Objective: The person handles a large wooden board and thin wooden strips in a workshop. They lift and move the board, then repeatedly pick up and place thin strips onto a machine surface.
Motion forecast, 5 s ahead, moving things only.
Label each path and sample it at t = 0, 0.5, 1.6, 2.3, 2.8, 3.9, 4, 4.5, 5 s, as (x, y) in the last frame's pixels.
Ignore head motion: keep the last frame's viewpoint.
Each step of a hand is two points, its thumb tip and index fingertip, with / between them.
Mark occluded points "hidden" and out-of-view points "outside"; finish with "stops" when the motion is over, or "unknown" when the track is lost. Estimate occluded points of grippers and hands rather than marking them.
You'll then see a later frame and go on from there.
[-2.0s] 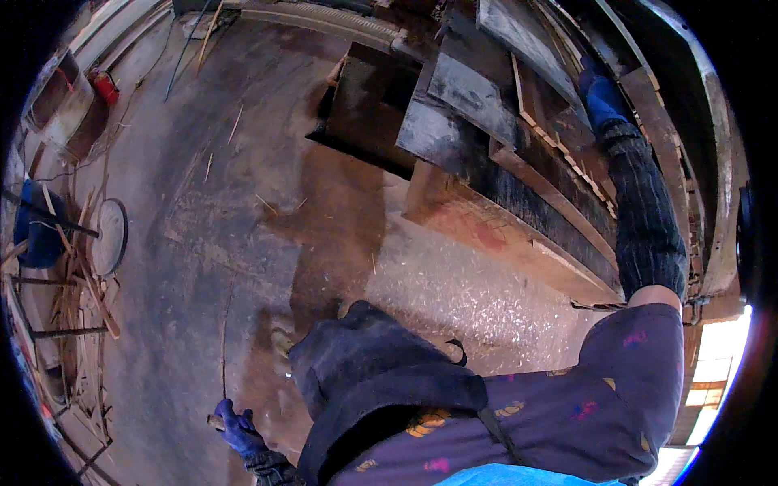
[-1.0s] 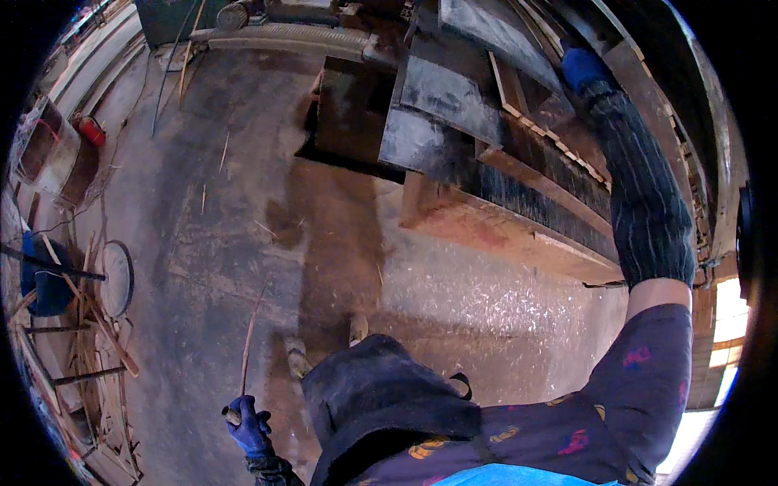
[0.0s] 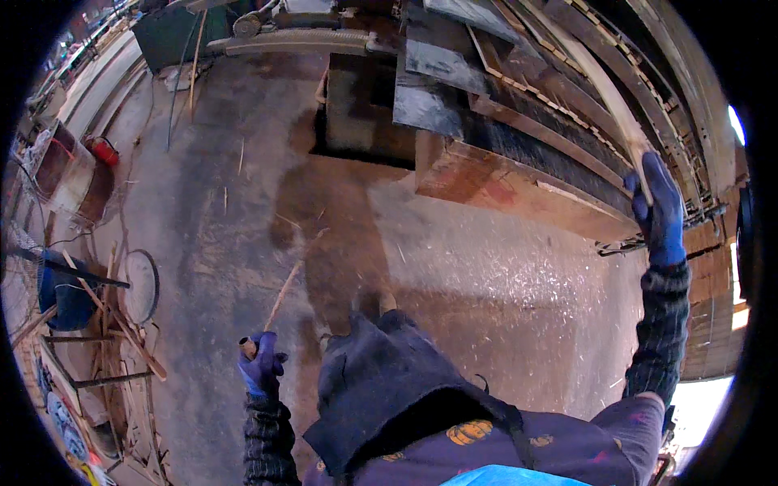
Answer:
long metal hook rod: (281, 295) (288, 283) (304, 270) (294, 284) (280, 296) (316, 261) (318, 262) (331, 259) (342, 245)
thin pale wooden strip: (596, 75) (581, 94) (593, 137) (584, 117) (568, 84) (548, 53) stops
left hand: (268, 336)/(268, 337) (273, 322)/(273, 324) (280, 300)/(274, 304) (275, 308)/(271, 314) (266, 318)/(266, 324) (288, 293)/(288, 297) (294, 290)/(293, 294) (301, 289)/(299, 294) (313, 273)/(310, 278)
right hand: (652, 164)/(638, 153) (649, 245)/(624, 244) (627, 237)/(616, 214) (606, 238)/(617, 184) (605, 219)/(617, 163) (562, 116)/(555, 75) (556, 103)/(549, 62) (554, 87)/(551, 42) (554, 89)/(543, 47)

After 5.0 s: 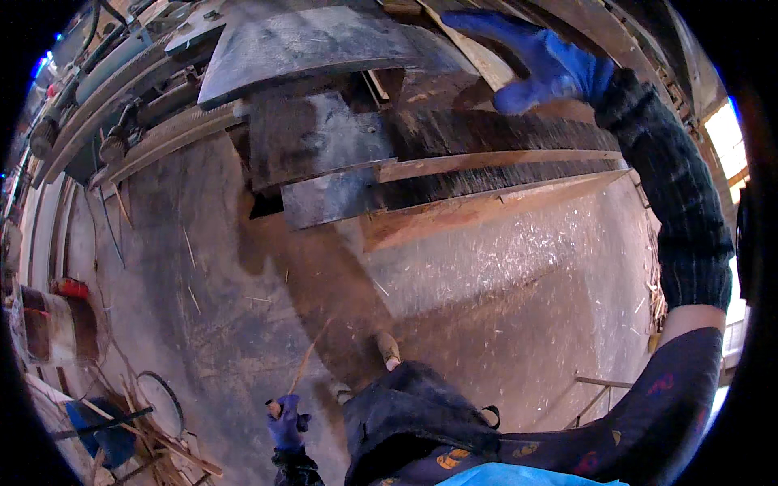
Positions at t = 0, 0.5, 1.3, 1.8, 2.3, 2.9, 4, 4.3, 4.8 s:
long metal hook rod: (306, 357) (308, 356) (318, 359) (314, 379) (308, 398) (314, 388) (331, 379) (340, 381) (364, 443)
thin pale wooden strip: (464, 44) (461, 36) (418, 5) outside (412, 0) hidden hidden outside outside
left hand: (291, 398)/(291, 402) (296, 391)/(295, 395) (303, 397)/(302, 400) (301, 415)/(301, 417) (300, 422)/(302, 425) (318, 431)/(316, 426) (336, 423)/(333, 420) (349, 434)/(343, 425) outside
right hand: (500, 102)/(461, 26) (494, 71)/(464, 32) (458, 44)/(447, 7) (442, 17)/(427, 5) (438, 21)/(423, 9) (432, 24)/outside (430, 36)/outside (451, 58)/(432, 28) (427, 395)/(422, 365)

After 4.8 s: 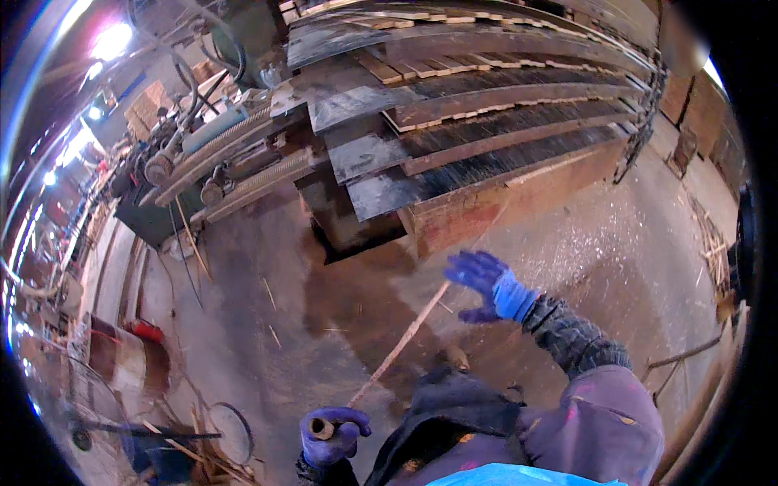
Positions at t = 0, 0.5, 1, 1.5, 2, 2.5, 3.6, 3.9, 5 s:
long metal hook rod: (413, 328) (377, 331) (368, 324) (375, 337) (378, 339) (438, 329) (520, 214) (521, 217) (619, 147)
left hand: (356, 425)/(360, 419) (285, 485)/(300, 467) (309, 458)/(321, 452) (311, 461)/(325, 456) (291, 476)/(296, 462) (332, 456)/(340, 441) (538, 320)/(532, 318) (535, 326)/(537, 311) (633, 192)/(631, 182)
right hand: (463, 305)/(450, 269) (433, 222)/(427, 201) (385, 257)/(383, 238) (391, 289)/(391, 279) (400, 279)/(406, 271) (458, 283)/(465, 276) (502, 166)/(505, 163) (502, 166)/(503, 165) (604, 115)/(605, 111)

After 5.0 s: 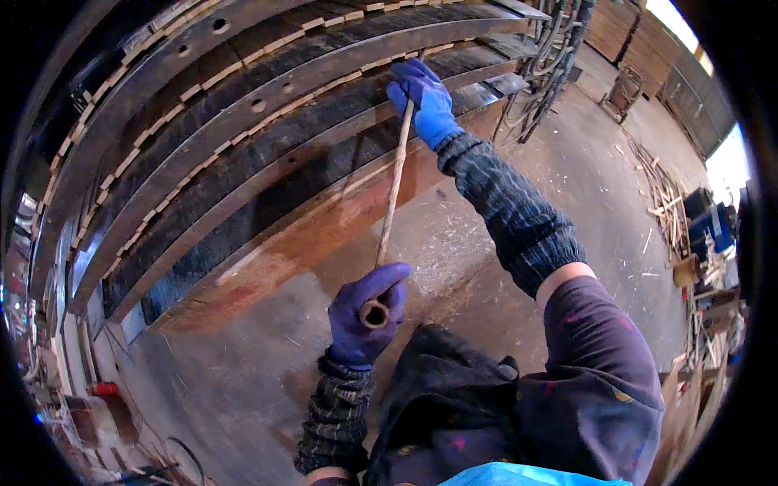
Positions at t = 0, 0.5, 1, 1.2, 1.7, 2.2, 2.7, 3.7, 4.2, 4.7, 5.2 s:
long metal hook rod: (397, 176) (447, 188) (456, 338) (475, 342) (550, 244) (582, 257) (585, 268) (569, 284) (570, 300) (528, 383) outside
left hand: (400, 297)/(396, 276) (469, 305)/(465, 286) (450, 462)/(441, 456) (478, 451)/(466, 451) (569, 281)/(556, 280) (602, 256)/(594, 254) (610, 275)/(604, 276) (598, 270)/(594, 273) (594, 295)/(591, 297) (547, 374)/(549, 375) outside
right hand: (393, 95)/(396, 87) (419, 108)/(418, 96) (449, 310)/(442, 303) (474, 313)/(466, 310) (539, 236)/(532, 234) (570, 257)/(563, 258) (580, 271)/(575, 274) (565, 261)/(546, 254) (570, 256)/(554, 253) (522, 234)/(501, 211) (301, 360)/(290, 349)

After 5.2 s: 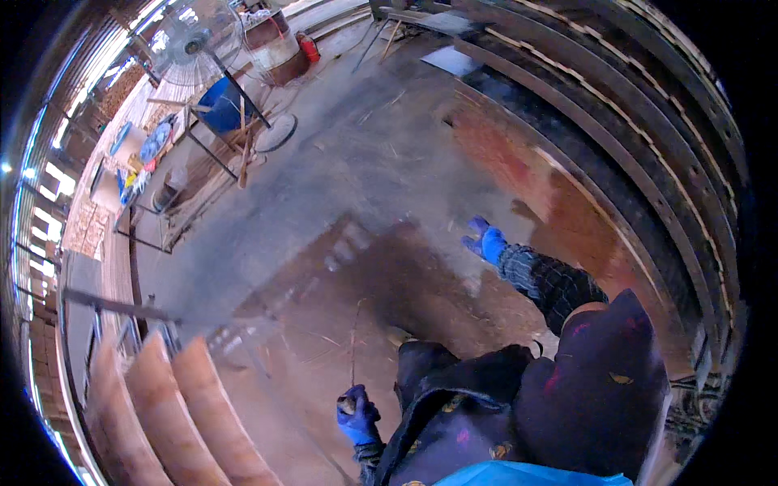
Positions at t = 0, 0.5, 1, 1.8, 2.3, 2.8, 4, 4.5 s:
long metal hook rod: (354, 346) (295, 157) (289, 74) (339, 6) outside outside outside outside
left hand: (359, 391)/(359, 389) (283, 178)/(285, 182) (272, 90)/(273, 92) (319, 14)/(320, 15) outside outside outside outside
right hand: (468, 238)/(471, 225) (469, 226)/(482, 227) (352, 88)/(358, 89) (350, 32)/(356, 36) (417, 55)/(423, 60) (467, 20)/(475, 25) (523, 3)/(525, 7) (524, 3)/(528, 7)

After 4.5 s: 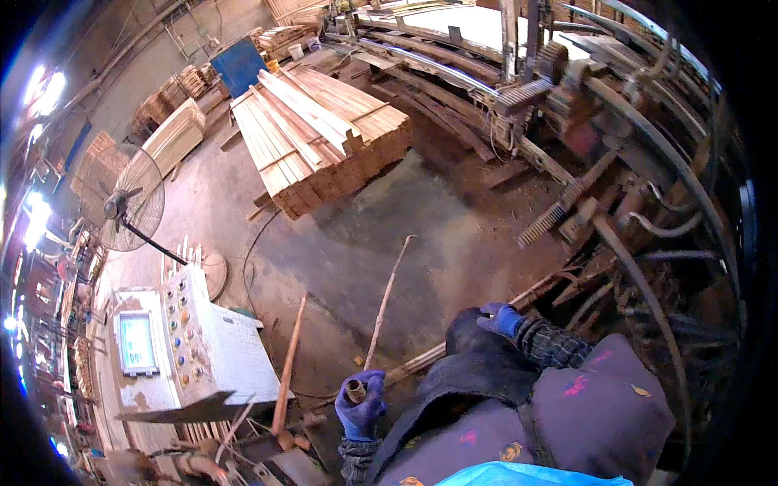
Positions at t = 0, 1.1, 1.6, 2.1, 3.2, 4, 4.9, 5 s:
long metal hook rod: (384, 304) (364, 110) (399, 60) (416, 52) (418, 46) (425, 49) stops
left hand: (373, 377)/(372, 373) (320, 128)/(322, 130) (363, 73)/(366, 74) (380, 54)/(383, 59) (381, 44)/(384, 50) (382, 41)/(384, 46) (388, 43)/(391, 48) (388, 43)/(392, 47)
right hand: (477, 324)/(482, 313) (402, 88)/(395, 90) (435, 45)/(431, 43) (455, 47)/(451, 45) (466, 44)/(462, 45) (466, 52)/(463, 51) (474, 51)/(472, 54) (474, 52)/(472, 54)

